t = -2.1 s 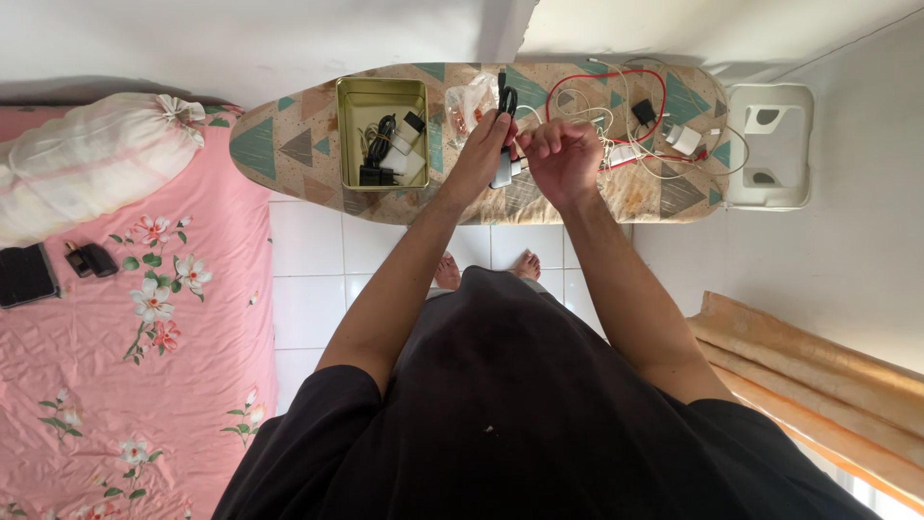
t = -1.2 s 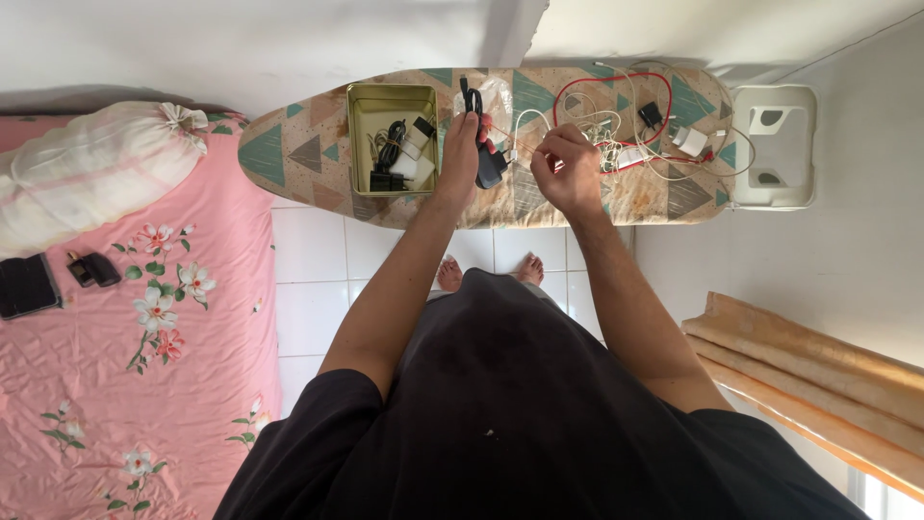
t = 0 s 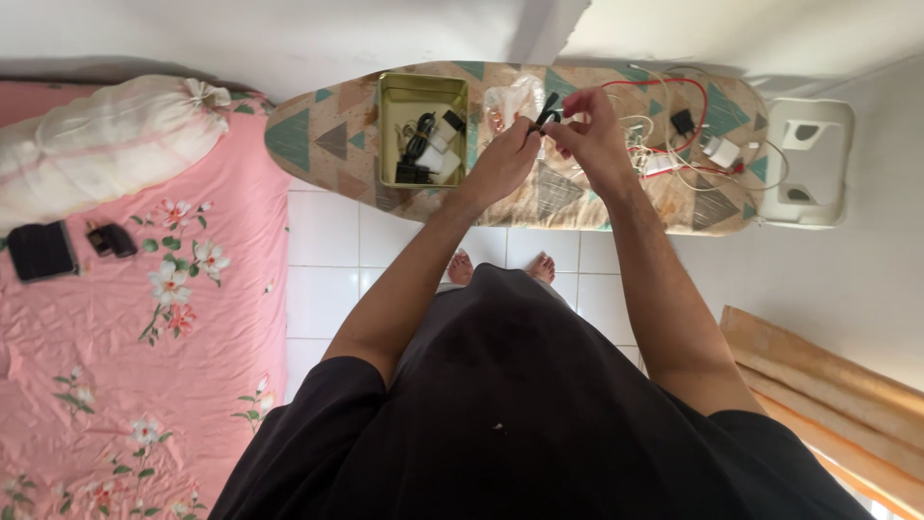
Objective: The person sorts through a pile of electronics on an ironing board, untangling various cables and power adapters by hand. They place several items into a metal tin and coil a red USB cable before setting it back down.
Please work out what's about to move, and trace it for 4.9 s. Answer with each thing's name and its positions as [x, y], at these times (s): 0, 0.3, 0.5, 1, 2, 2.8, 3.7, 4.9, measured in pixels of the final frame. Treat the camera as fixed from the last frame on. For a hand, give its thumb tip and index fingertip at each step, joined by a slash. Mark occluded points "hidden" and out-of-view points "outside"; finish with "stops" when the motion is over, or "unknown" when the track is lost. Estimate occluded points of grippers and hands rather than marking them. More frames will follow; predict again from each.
black power adapter with bundled cable: [534, 130] [475, 122] [438, 119] [389, 85] [383, 112] [444, 138] stops
white USB cable: [571, 125] [571, 125] [571, 125] [571, 125] [571, 125] [571, 125] [609, 116] [577, 120]
left hand: [541, 131]/[533, 138] [474, 98]/[490, 97] [431, 92]/[450, 90] [399, 90]/[383, 73] [411, 116]/[399, 87] [486, 111]/[484, 95] [605, 118]/[607, 119] [555, 107]/[568, 114]
right hand: [551, 126]/[567, 105] [529, 121]/[530, 100] [503, 126]/[498, 114] [502, 133]/[497, 127] [538, 146]/[532, 143] [667, 153]/[658, 149] [673, 171]/[676, 153] [706, 144]/[694, 144]

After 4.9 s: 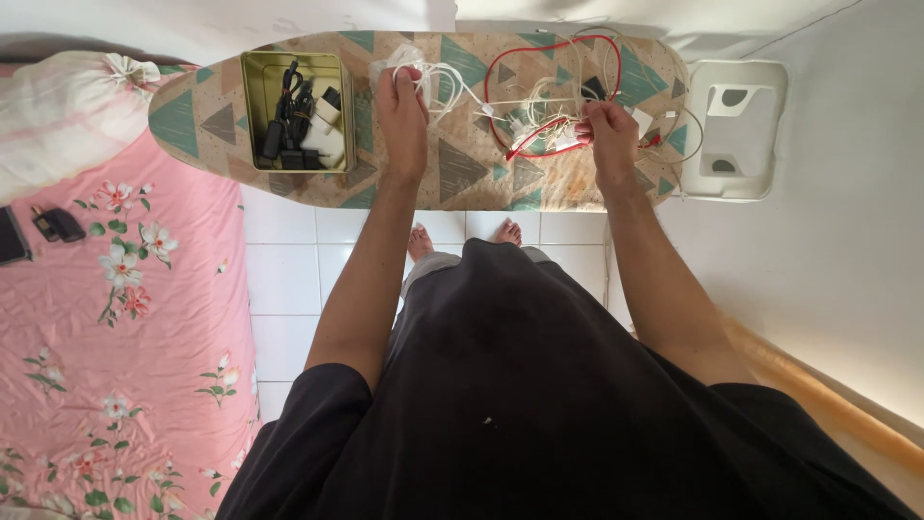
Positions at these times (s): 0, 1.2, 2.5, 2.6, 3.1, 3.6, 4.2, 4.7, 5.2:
white USB cable: [440, 87] [430, 131] stops
red USB cable: [566, 43] [566, 43] [537, 42] [536, 43] [547, 47] outside outside [628, 13] [555, 6]
left hand: [402, 72]/[419, 79] [481, 111]/[466, 81] [469, 90]/[472, 72] [468, 83]/[463, 60] [498, 64]/[491, 67] outside outside outside [558, 60]/[556, 37]
right hand: [592, 106]/[583, 108] [634, 146]/[633, 133] [551, 135]/[547, 117] [527, 139]/[522, 113] [519, 153]/[524, 121] [557, 140]/[555, 112] [547, 98]/[570, 73] [608, 25]/[582, 31] [591, 4]/outside

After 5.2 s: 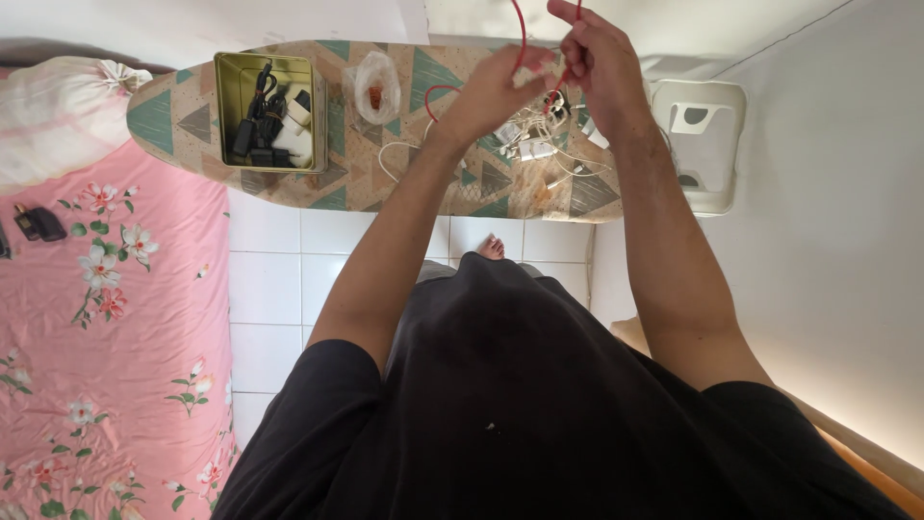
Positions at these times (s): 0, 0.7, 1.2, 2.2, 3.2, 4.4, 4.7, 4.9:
red USB cable: [549, 29] [506, 33] [440, 18] [436, 10] [596, 68] [639, 101] [634, 112] [632, 118]
left hand: [548, 77]/[546, 56] [515, 51]/[525, 63] [443, 20]/[468, 46] outside [499, 34]/[492, 70] [489, 148]/[497, 131] [489, 150]/[499, 122] [483, 149]/[492, 121]
right hand: [579, 25]/[555, 12] [540, 110]/[531, 98] [525, 112]/[518, 108] [442, 98]/[437, 97] [730, 53]/[735, 35] [643, 88]/[632, 88] [638, 99]/[628, 101] [637, 105]/[627, 108]

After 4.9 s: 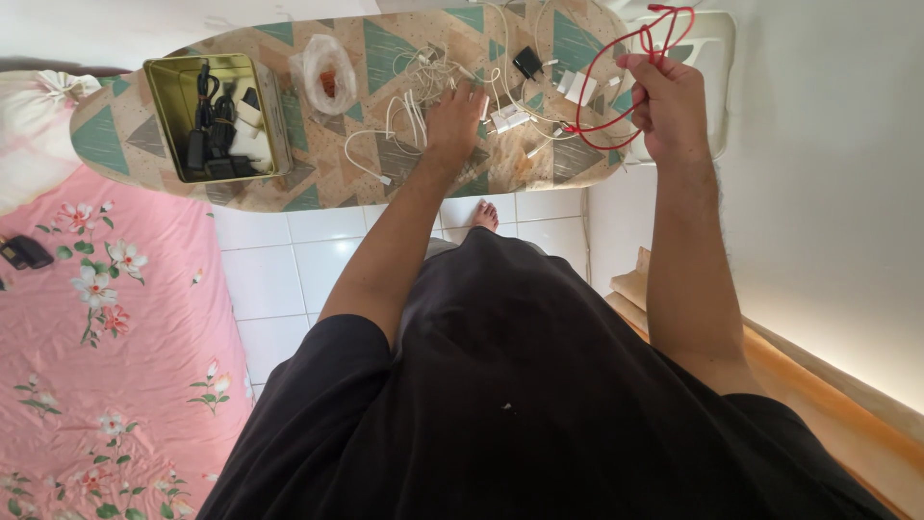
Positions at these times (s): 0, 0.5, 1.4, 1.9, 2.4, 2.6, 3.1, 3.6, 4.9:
red USB cable: [630, 72] [637, 76] [615, 83] [619, 96] [607, 85] [598, 73] [569, 59] [535, 75] [517, 57]
white charger with printed label: [508, 118] [508, 118] [508, 118] [519, 115] [517, 110] [524, 90] [530, 68] [468, 11] [464, 35]
white charger block: [481, 105] [454, 102] hidden hidden hidden hidden [502, 108] stops
left hand: [472, 122]/[479, 91] [463, 114]/[450, 83] [502, 123]/[494, 105] [515, 133]/[500, 124] [497, 103]/[508, 115] [501, 98]/[517, 92] [522, 62]/[538, 55] [462, 14]/[490, 22] [458, 36]/[478, 48]
right hand: [635, 59]/[624, 63] [643, 63]/[630, 65] [612, 77]/[599, 81] [615, 86]/[600, 91] [615, 75]/[590, 85] [595, 79]/[577, 79] [578, 69]/[556, 78] [641, 36]/[628, 28] [569, 69]/[551, 82]

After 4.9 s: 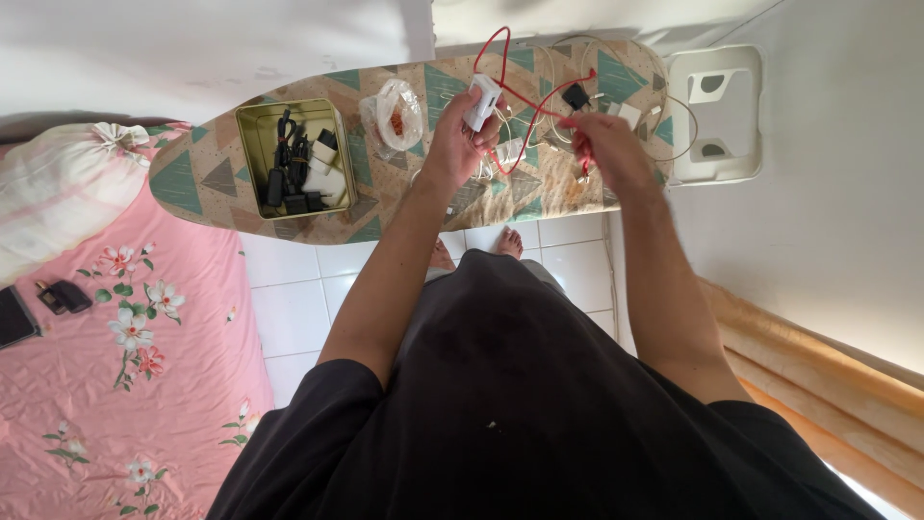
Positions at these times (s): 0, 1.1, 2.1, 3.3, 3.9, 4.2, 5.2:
red USB cable: [528, 107] [569, 108] [551, 106] [528, 112] [544, 101] [554, 137] [544, 161]
white charger with printed label: [481, 101] [472, 112] [514, 110] [511, 133] [533, 142] [535, 144] [524, 180]
left hand: [473, 91]/[492, 101] [471, 102]/[480, 100] [504, 97]/[525, 103] [512, 128]/[520, 136] [542, 157]/[532, 153] [535, 160]/[530, 150] [540, 140]/[559, 150]
right hand: [577, 116]/[561, 128] [747, 98]/[759, 79] [545, 108]/[553, 83] [530, 130]/[540, 80] [549, 113]/[542, 113] [564, 105]/[551, 102] [545, 105]/[539, 110]

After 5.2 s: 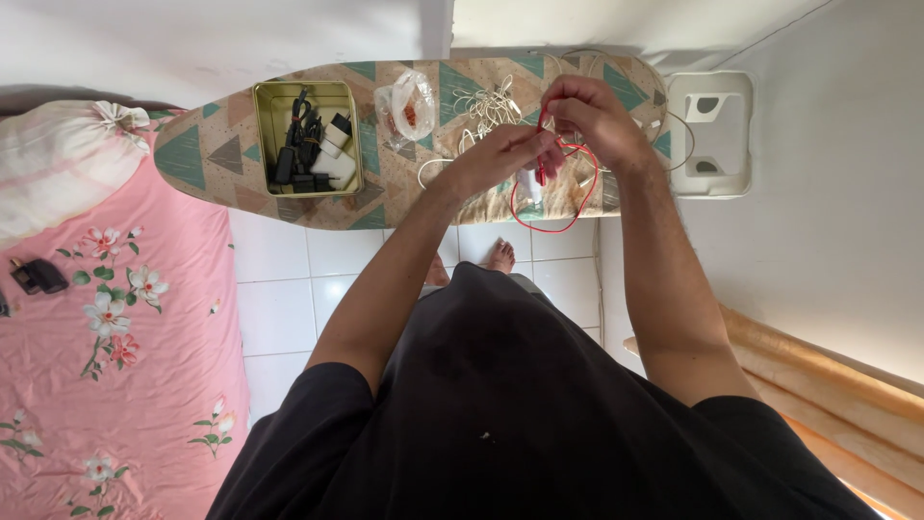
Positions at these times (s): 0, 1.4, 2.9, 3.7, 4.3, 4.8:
red USB cable: [550, 162] [541, 156] [534, 167] [534, 135] [536, 107] [519, 87]
white charger with printed label: [530, 179] [512, 162] hidden hidden hidden hidden
left hand: [549, 140]/[565, 152] [524, 109]/[533, 126] [517, 100]/[519, 102] [515, 64]/[532, 72] [534, 60]/[544, 96] [519, 60]/[527, 75]
right hand: [554, 107]/[548, 111] [533, 122]/[528, 119] [523, 156]/[526, 153] [533, 143]/[530, 133] [547, 98]/[537, 93] [542, 101]/[538, 96]

